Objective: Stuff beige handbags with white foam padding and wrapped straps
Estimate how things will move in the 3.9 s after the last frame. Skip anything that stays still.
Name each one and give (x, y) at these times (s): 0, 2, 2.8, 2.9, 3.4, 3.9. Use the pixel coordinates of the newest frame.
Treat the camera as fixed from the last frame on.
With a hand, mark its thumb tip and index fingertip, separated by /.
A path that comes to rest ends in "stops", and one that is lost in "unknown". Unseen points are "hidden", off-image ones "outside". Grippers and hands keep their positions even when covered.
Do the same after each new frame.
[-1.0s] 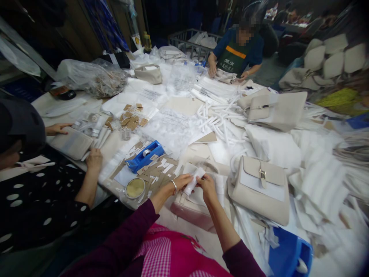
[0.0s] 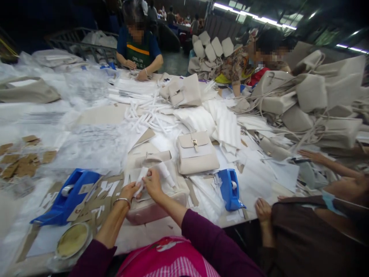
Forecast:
right hand: (145, 182)/(145, 178) (167, 187)/(170, 188) (155, 188)/(162, 190) (157, 188)/(163, 189) (180, 185)/(183, 189) unknown

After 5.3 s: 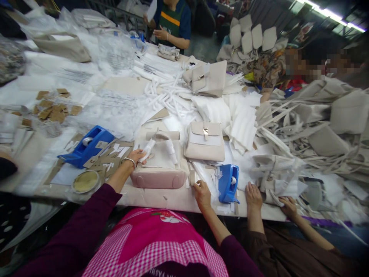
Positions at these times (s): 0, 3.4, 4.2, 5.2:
right hand: (198, 189)/(192, 186) (146, 156)/(149, 157) (149, 158)/(150, 156) (146, 150)/(144, 151)

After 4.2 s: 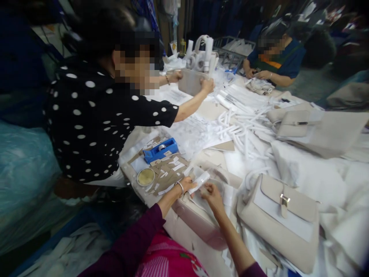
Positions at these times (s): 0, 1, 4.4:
right hand: (202, 192)/(203, 188) (202, 180)/(200, 180) unknown

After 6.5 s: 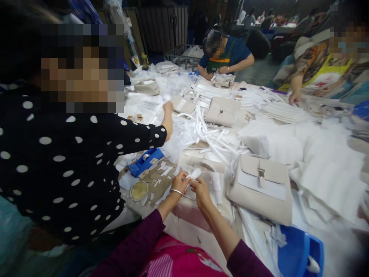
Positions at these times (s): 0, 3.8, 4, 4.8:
left hand: (190, 178)/(188, 180) (169, 219)/(166, 217) (170, 205)/(165, 200) (203, 185)/(206, 177)

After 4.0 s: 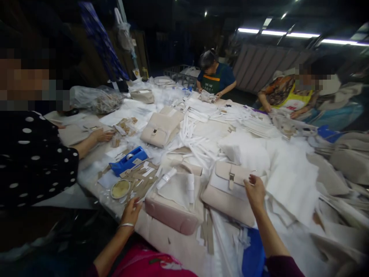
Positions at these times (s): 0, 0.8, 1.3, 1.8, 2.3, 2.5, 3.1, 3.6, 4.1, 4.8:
beige handbag with open flap and wrapped straps: (176, 196) (176, 196) (176, 196) (176, 196) (177, 195) (177, 198) (178, 196) (171, 201) (172, 206) (175, 217)
closed beige handbag with gold clasp and white sheet: (230, 192) (227, 190) (226, 190) (249, 179) stops
left hand: (142, 201)/(140, 198) (174, 182)/(178, 175) (175, 182)/(178, 175) (174, 181)/(177, 175) (174, 187)/(181, 181) (177, 193)/(181, 186) unknown

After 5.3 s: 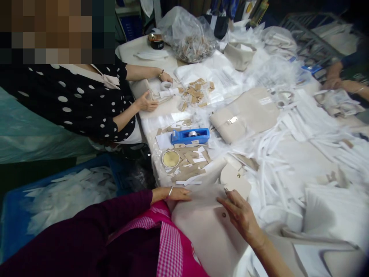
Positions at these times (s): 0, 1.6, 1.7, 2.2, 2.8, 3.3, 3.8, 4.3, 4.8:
beige handbag with open flap and wrapped straps: (213, 223) (222, 212) (231, 217) (224, 214) (226, 210) (233, 218) (235, 202) stops
closed beige handbag with gold clasp and white sheet: (326, 258) (326, 258) (326, 258) (326, 258) (326, 258) (326, 258) (326, 258) (322, 269) (306, 249)
left hand: (193, 201)/(193, 200) (221, 188)/(216, 180) (222, 189)/(217, 180) (217, 184)/(215, 182) (220, 186)/(230, 186) (226, 207)/(239, 209) (226, 206)/(238, 207) (225, 205)/(236, 205) (226, 207)/(236, 205)
right hand: (228, 208)/(217, 200) (272, 245)/(265, 237) (269, 241)/(260, 230) (241, 218)/(244, 218) (247, 215)/(246, 216) (259, 232)/(255, 219) outside outside outside

